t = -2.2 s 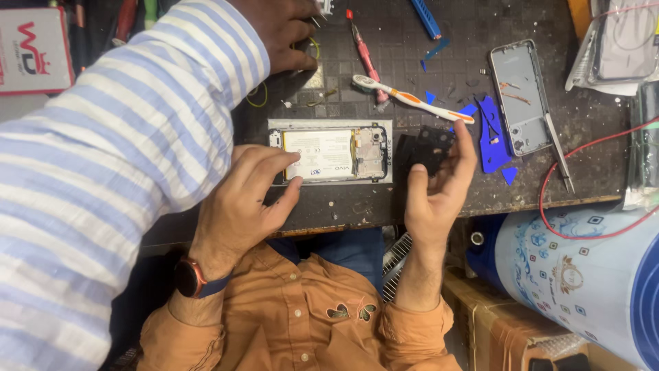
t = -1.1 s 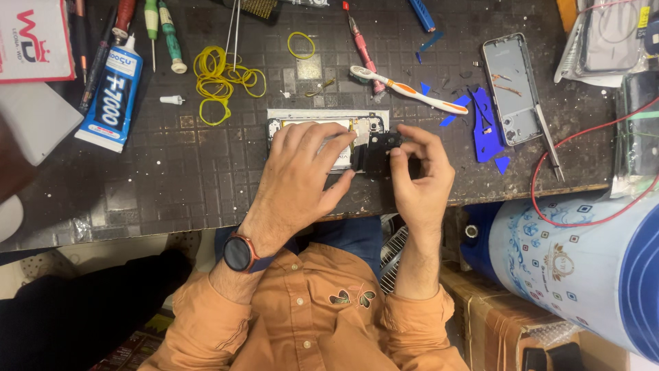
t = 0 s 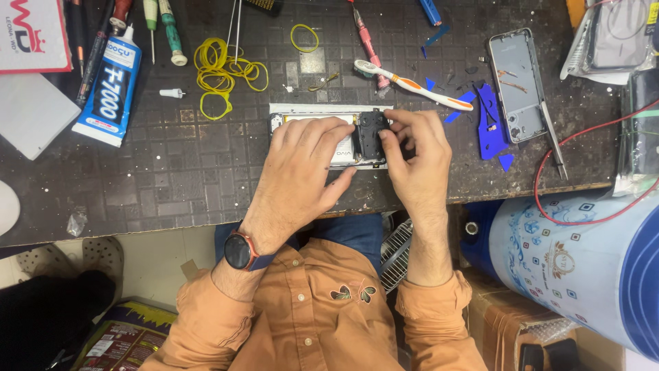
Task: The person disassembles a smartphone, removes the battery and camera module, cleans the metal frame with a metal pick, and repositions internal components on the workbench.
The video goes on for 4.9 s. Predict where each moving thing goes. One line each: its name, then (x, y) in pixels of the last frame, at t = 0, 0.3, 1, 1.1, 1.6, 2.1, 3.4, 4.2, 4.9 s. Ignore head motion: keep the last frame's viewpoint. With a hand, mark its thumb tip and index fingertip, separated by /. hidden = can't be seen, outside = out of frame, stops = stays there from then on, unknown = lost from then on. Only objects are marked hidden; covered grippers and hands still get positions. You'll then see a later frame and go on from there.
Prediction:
black plastic motherboard cover: (372, 135) (371, 135) (372, 138) (372, 138) (371, 138) (375, 138) (374, 162) (369, 140) (371, 140)
left hand: (350, 171)/(347, 126) (350, 174)/(350, 114) (348, 171)/(348, 114) (349, 170)/(349, 113) (349, 171)/(353, 125) (349, 170)/(348, 121) (339, 168)/(330, 123) (342, 175)/(355, 141) (349, 174)/(361, 147)
right hand: (384, 132)/(390, 112) (375, 144)/(382, 112) (370, 174)/(371, 106) (369, 174)/(370, 106) (363, 178)/(370, 105) (367, 174)/(380, 107) (365, 195)/(382, 134) (363, 172)/(370, 117) (367, 165)/(368, 118)

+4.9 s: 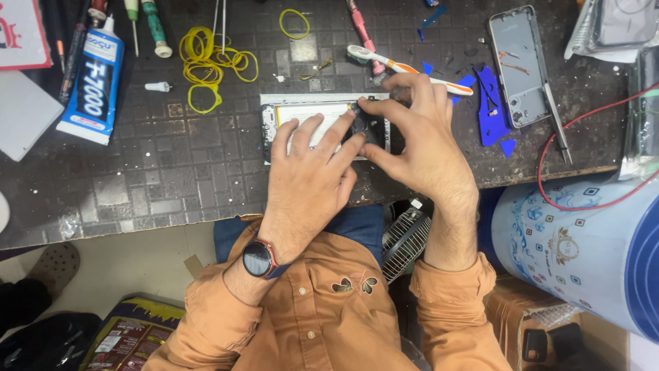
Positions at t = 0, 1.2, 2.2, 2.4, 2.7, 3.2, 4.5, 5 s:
orange flex cable: (513, 63) (513, 63) (513, 63) (513, 63) (513, 63) (513, 63) (517, 48) (411, 124)
left hand: (347, 163)/(359, 135) (348, 170)/(359, 134) (350, 168)/(356, 126) (354, 164)/(358, 121) (354, 167)/(359, 121) (353, 167)/(355, 121) (346, 166)/(339, 119) (351, 164)/(337, 118)
right hand: (365, 153)/(365, 104) (374, 148)/(380, 129) (366, 148)/(378, 107) (365, 149)/(377, 105) (365, 148)/(372, 105) (511, 103)/(530, 93) (527, 58)/(531, 55) (432, 127)/(434, 118)

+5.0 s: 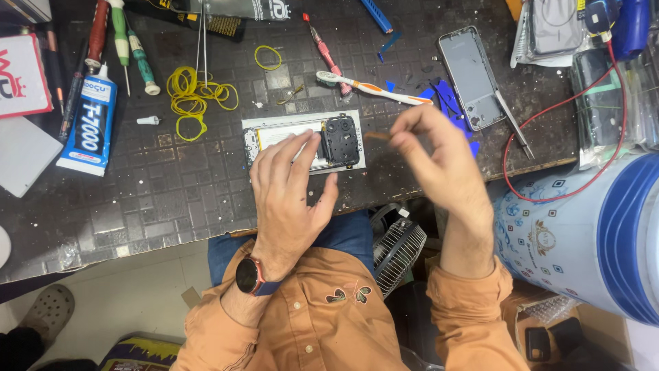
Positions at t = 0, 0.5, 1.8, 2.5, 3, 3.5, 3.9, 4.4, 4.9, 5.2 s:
silver phone frame: (472, 78) (472, 78) (505, 58) (573, 69) (348, 253) (318, 235) (313, 219) (303, 212) stops
orange flex cable: (378, 136) (348, 166) hidden (438, 140) (438, 140) (426, 138) (418, 171) (357, 210) (349, 265) (333, 200)
left hand: (331, 177)/(313, 136) (341, 186)/(336, 159) (442, 144)/(441, 128) (427, 127)/(424, 101) (358, 247)/(396, 225) (288, 202)/(356, 180) (284, 200)/(333, 165) (268, 204)/(319, 160) (275, 214)/(320, 165) (279, 218)/(319, 165)
right hand: (397, 137)/(398, 129) (362, 167)/(363, 158) (511, 97)/(515, 99) (557, 128)/(549, 128) (404, 230)/(406, 239) (425, 153)/(430, 150) (439, 159)/(440, 159) (372, 228)/(377, 215) (346, 235)/(348, 227) (344, 215)/(352, 203)

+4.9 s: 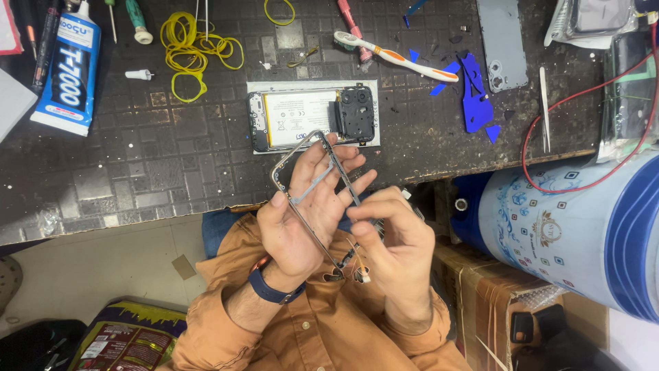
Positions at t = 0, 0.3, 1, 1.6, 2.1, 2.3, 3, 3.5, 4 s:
silver phone frame: (319, 201) (321, 203) (326, 209) (327, 221) (327, 227) (328, 229) (342, 203) (353, 163) (375, 119)
orange flex cable: (357, 258) (342, 182) (336, 173) (343, 192) (341, 195) (342, 196) hidden hidden hidden
left hand: (277, 195)/(330, 140) (282, 200)/(329, 140) (297, 222)/(325, 144) (298, 252)/(334, 168) (305, 274)/(327, 176) (306, 278)/(327, 181) (356, 245)/(329, 153) (312, 143)/(329, 125) (260, 209)/(309, 131)
right hand: (353, 222)/(355, 212) (351, 197)/(361, 185) (350, 190)/(357, 184) (356, 206)/(363, 202) (350, 205)/(362, 204) (349, 203)/(359, 196) (349, 195)/(351, 190) (345, 136)/(339, 134) (362, 112)/(361, 116)

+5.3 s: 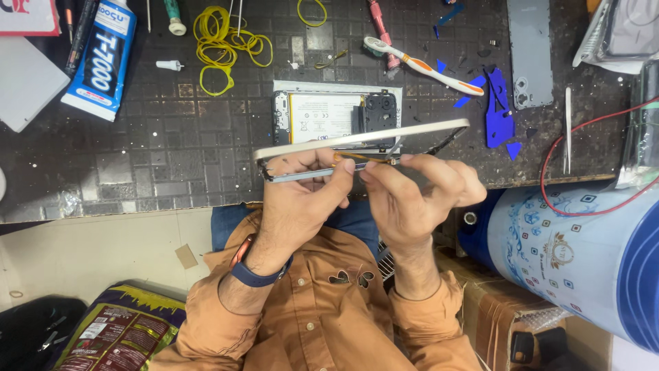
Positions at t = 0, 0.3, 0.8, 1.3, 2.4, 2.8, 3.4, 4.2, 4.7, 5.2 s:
silver phone frame: (362, 148) (367, 153) (368, 155) (362, 150) (354, 161) (357, 169) (355, 166) (324, 134) (320, 144) (338, 156)
orange flex cable: (360, 159) (359, 161) (358, 158) (356, 156) (344, 161) (339, 162) (338, 155) (337, 147) (339, 156) (359, 163)
left hand: (352, 165)/(351, 173) (351, 168)/(347, 169) (350, 164)/(346, 172) (349, 165)/(343, 166) (348, 169)/(349, 175) (352, 171)/(351, 181) (351, 166)/(350, 170) (331, 144)/(339, 143) (333, 154)/(340, 155) (343, 158)/(346, 160)
right hand: (363, 163)/(372, 171) (365, 162)/(365, 173) (372, 162)/(369, 169) (370, 160)/(365, 168) (373, 160)/(372, 175) (373, 163)/(365, 174) (365, 162)/(359, 168) (382, 163)/(399, 168) (560, 158)/(589, 153) (577, 162)/(587, 147)

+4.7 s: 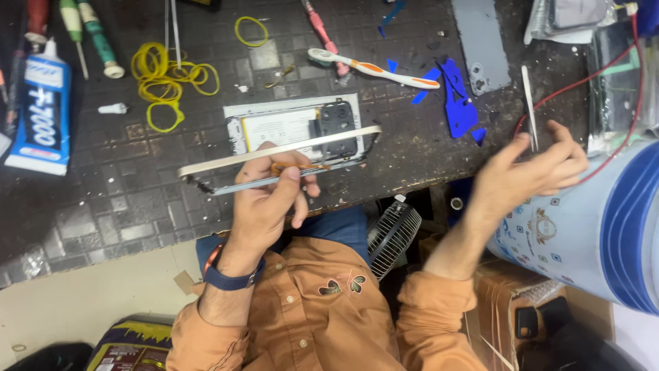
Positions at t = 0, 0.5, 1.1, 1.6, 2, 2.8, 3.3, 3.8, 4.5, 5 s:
silver phone frame: (281, 160) (298, 170) (311, 167) (325, 179) (326, 184) (327, 184) (324, 185) (319, 180) stops
orange flex cable: (302, 168) (320, 173) (327, 169) (307, 168) (308, 169) (309, 169) (308, 171) (300, 170) (299, 172) (291, 176)
metal tweezers: (530, 108) (539, 100) (431, 204) (390, 183) (392, 182) (394, 182) (389, 189) (383, 211) (384, 208) (383, 213)
left hand: (295, 168)/(303, 167) (303, 171)/(307, 172) (311, 172)/(312, 174) (316, 174)/(316, 172) (316, 172)/(314, 172) (317, 174)/(315, 172) (316, 173)/(314, 172) (315, 172)/(310, 176) (311, 173)/(306, 178) (313, 181)/(305, 182)
right hand: (523, 135)/(548, 127) (545, 135)/(552, 119) (399, 195)/(408, 186) (356, 184)/(367, 169) (355, 182)/(362, 167) (354, 182)/(361, 167) (347, 187)/(356, 175) (339, 195)/(350, 184) (341, 194)/(350, 183) (352, 204)/(356, 194)

